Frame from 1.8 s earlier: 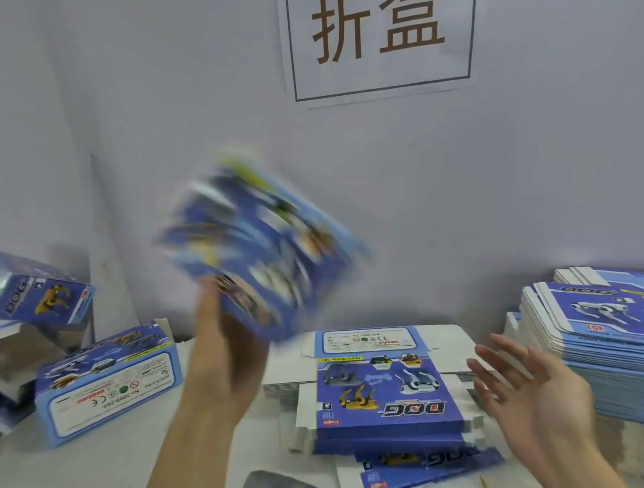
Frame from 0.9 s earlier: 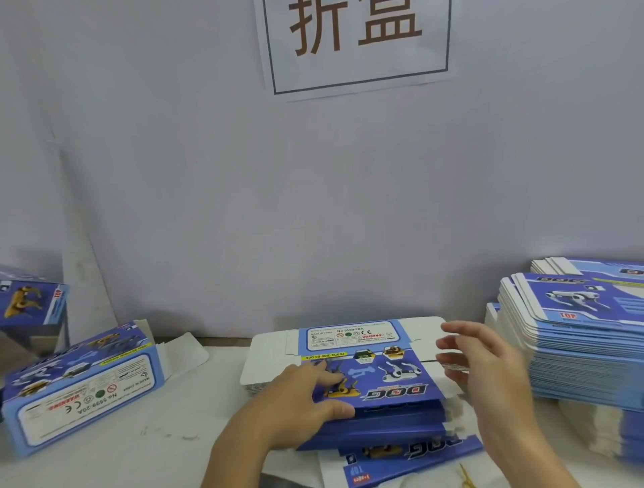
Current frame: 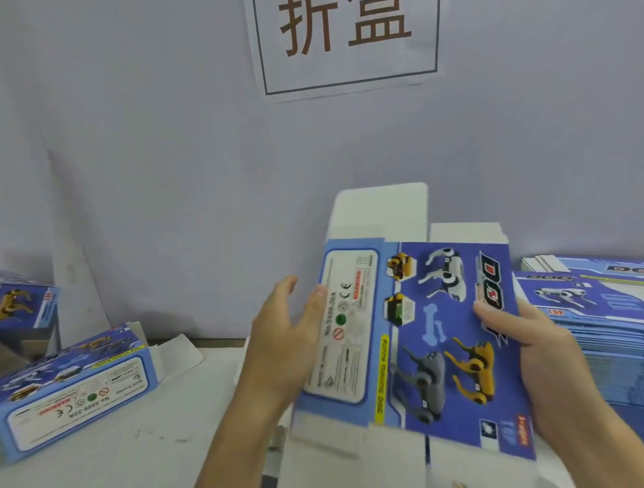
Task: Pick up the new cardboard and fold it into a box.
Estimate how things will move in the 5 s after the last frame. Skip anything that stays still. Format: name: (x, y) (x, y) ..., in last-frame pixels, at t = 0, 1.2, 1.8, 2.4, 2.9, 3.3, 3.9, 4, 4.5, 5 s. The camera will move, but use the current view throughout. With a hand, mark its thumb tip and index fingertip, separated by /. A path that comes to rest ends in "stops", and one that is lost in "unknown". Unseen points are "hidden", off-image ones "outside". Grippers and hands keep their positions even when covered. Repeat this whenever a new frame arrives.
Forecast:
blue robot dog toy box: (418, 342) (419, 338) (408, 346) (408, 370) (409, 365) (412, 366) (426, 367) (425, 365) (412, 362) (416, 364)
left hand: (321, 283)/(314, 273) (380, 296)/(357, 249) (382, 283)/(338, 215) (333, 279)/(339, 244) (365, 277)/(346, 269) (382, 283)/(371, 258) (375, 232)/(366, 241) (379, 254)/(375, 240) (360, 272)/(374, 270) (372, 253)/(384, 250)
right hand: (468, 308)/(452, 301) (472, 250)/(462, 210) (408, 298)/(463, 204) (461, 282)/(442, 241) (447, 279)/(445, 273) (456, 288)/(438, 257) (470, 240)/(439, 248) (473, 245)/(441, 243) (471, 283)/(447, 277) (471, 296)/(464, 283)

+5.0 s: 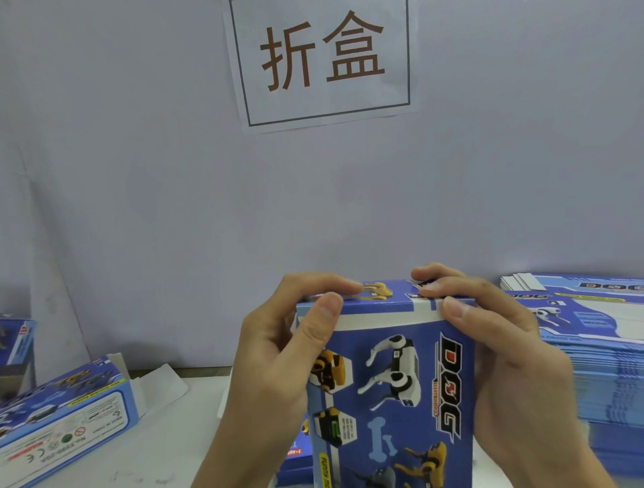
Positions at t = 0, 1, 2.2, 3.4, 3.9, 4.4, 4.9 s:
blue robot dog toy box: (388, 397) (385, 397) (338, 385) (386, 448) (382, 445) (380, 435) (156, 284)
left hand: (340, 292)/(356, 284) (372, 333)/(365, 306) (309, 312)/(291, 298) (327, 348)/(308, 311) (348, 349)/(346, 352) (351, 347)/(341, 330) (163, 316)/(181, 311)
right hand: (440, 326)/(432, 314) (436, 298)/(410, 281) (366, 392)/(380, 306) (416, 349)/(410, 314) (401, 345)/(396, 348) (404, 350)/(399, 338) (474, 332)/(444, 313)

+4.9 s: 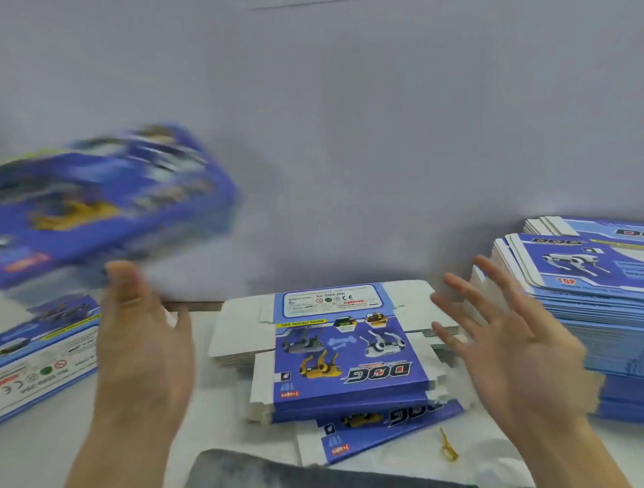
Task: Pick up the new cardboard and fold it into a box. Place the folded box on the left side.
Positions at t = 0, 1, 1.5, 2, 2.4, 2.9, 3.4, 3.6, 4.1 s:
blue robot dog toy box: (340, 347) (373, 286) (416, 276) (425, 301) (417, 294) (427, 335) (393, 349) (391, 366) (395, 379)
left hand: (125, 248)/(151, 243) (379, 321)/(378, 301) (307, 259)/(318, 245) (357, 305)/(363, 270) (333, 268)/(325, 222) (384, 304)/(374, 261) (351, 263)/(332, 212) (330, 259)/(337, 256) (320, 275)/(328, 230)
right hand: (507, 281)/(471, 257) (401, 280)/(375, 292) (512, 279)/(484, 237) outside (484, 258)/(474, 202) (485, 258)/(520, 170) (437, 288)/(460, 197) (460, 264)/(411, 238) (448, 284)/(420, 236)

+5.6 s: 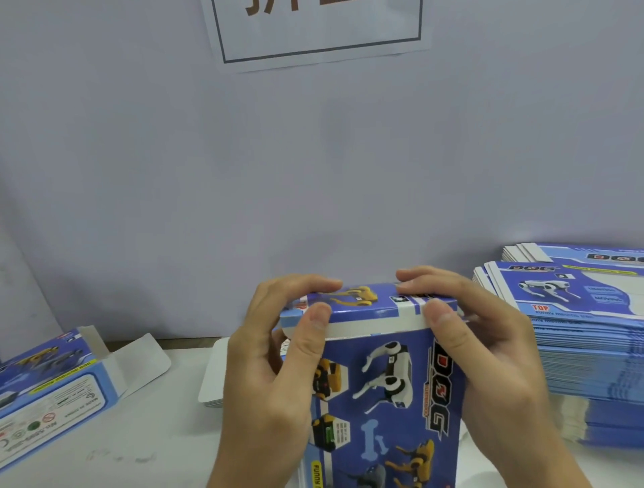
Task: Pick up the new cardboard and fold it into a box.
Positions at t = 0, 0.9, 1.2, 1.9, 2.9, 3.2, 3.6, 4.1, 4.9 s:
blue robot dog toy box: (380, 397) (384, 405) (384, 406) (377, 407) (393, 282) (387, 408) (361, 425) (361, 442) (359, 435)
left hand: (321, 297)/(343, 286) (345, 326)/(367, 314) (367, 368)/(377, 332) (357, 341)/(373, 317) (328, 333)/(314, 312) (312, 306)/(292, 277) (302, 318)/(301, 281) (304, 332)/(318, 352) (319, 349)/(317, 316)
right hand: (435, 298)/(404, 289) (440, 323)/(414, 328) (448, 331)/(422, 332) (437, 313)/(402, 316) (446, 287)/(432, 268) (404, 338)/(395, 290) (371, 353)/(365, 305) (397, 328)/(375, 344) (393, 345)/(382, 322)

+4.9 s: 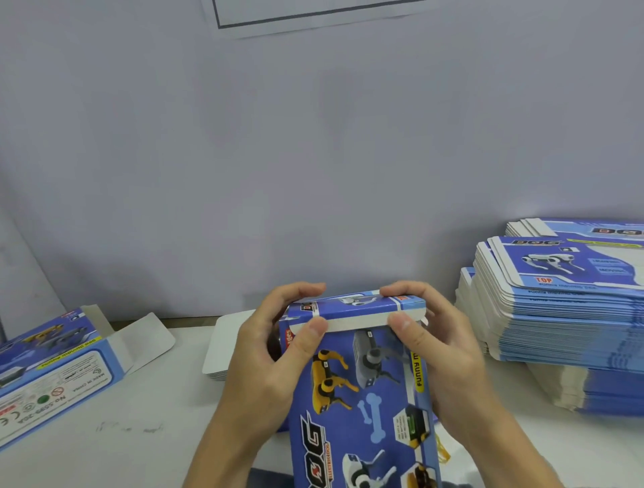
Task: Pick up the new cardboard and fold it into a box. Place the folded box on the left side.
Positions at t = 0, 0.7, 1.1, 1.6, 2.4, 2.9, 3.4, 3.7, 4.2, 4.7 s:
blue robot dog toy box: (362, 400) (104, 232) (23, 289) stops
blue robot dog toy box: (223, 344) (223, 344) (336, 354) (338, 281) (399, 312) (386, 316) (376, 345) (377, 355) (380, 367) (379, 353)
left hand: (321, 319)/(320, 287) (118, 267)/(154, 247) (360, 399)/(341, 339) (342, 300)/(347, 285) (340, 302)/(323, 271) (354, 286)/(278, 210) (348, 288)/(300, 207) (340, 263)/(333, 250) (319, 273)/(317, 212) (314, 275)/(320, 234)
right hand: (396, 315)/(384, 294) (485, 283)/(459, 253) (434, 298)/(421, 283) (381, 283)/(370, 286) (457, 307)/(423, 257) (409, 302)/(397, 248) (406, 273)/(446, 172) (404, 252)/(401, 206) (445, 277)/(416, 217) (452, 288)/(407, 248)

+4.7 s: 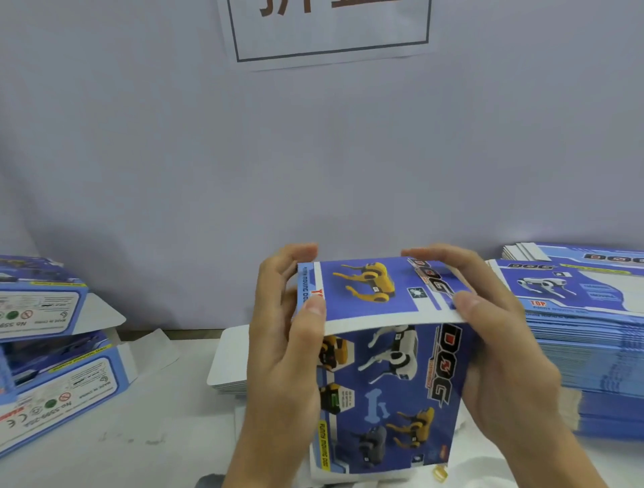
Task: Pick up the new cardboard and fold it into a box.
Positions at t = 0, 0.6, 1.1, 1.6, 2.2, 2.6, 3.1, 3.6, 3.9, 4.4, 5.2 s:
blue robot dog toy box: (384, 367) (388, 363) (388, 375) (386, 374) (375, 376) (386, 376) (381, 380) (387, 379) (394, 379) (393, 376) (397, 268)
left hand: (324, 294)/(331, 256) (362, 299)/(337, 254) (335, 256)/(327, 257) (353, 278)/(327, 257) (331, 284)/(323, 267) (324, 278)/(339, 273) (327, 290)/(338, 281) (344, 301)/(341, 286) (344, 303)/(350, 287) (369, 307)/(357, 284) (326, 312)/(312, 287)
right hand: (450, 309)/(409, 271) (439, 290)/(425, 245) (437, 276)/(403, 266) (446, 277)/(411, 266) (435, 281)/(403, 257) (452, 291)/(423, 279) (446, 292)/(418, 286) (449, 294)/(429, 285) (456, 297)/(438, 293) (445, 279)/(420, 274) (449, 273)/(449, 244)

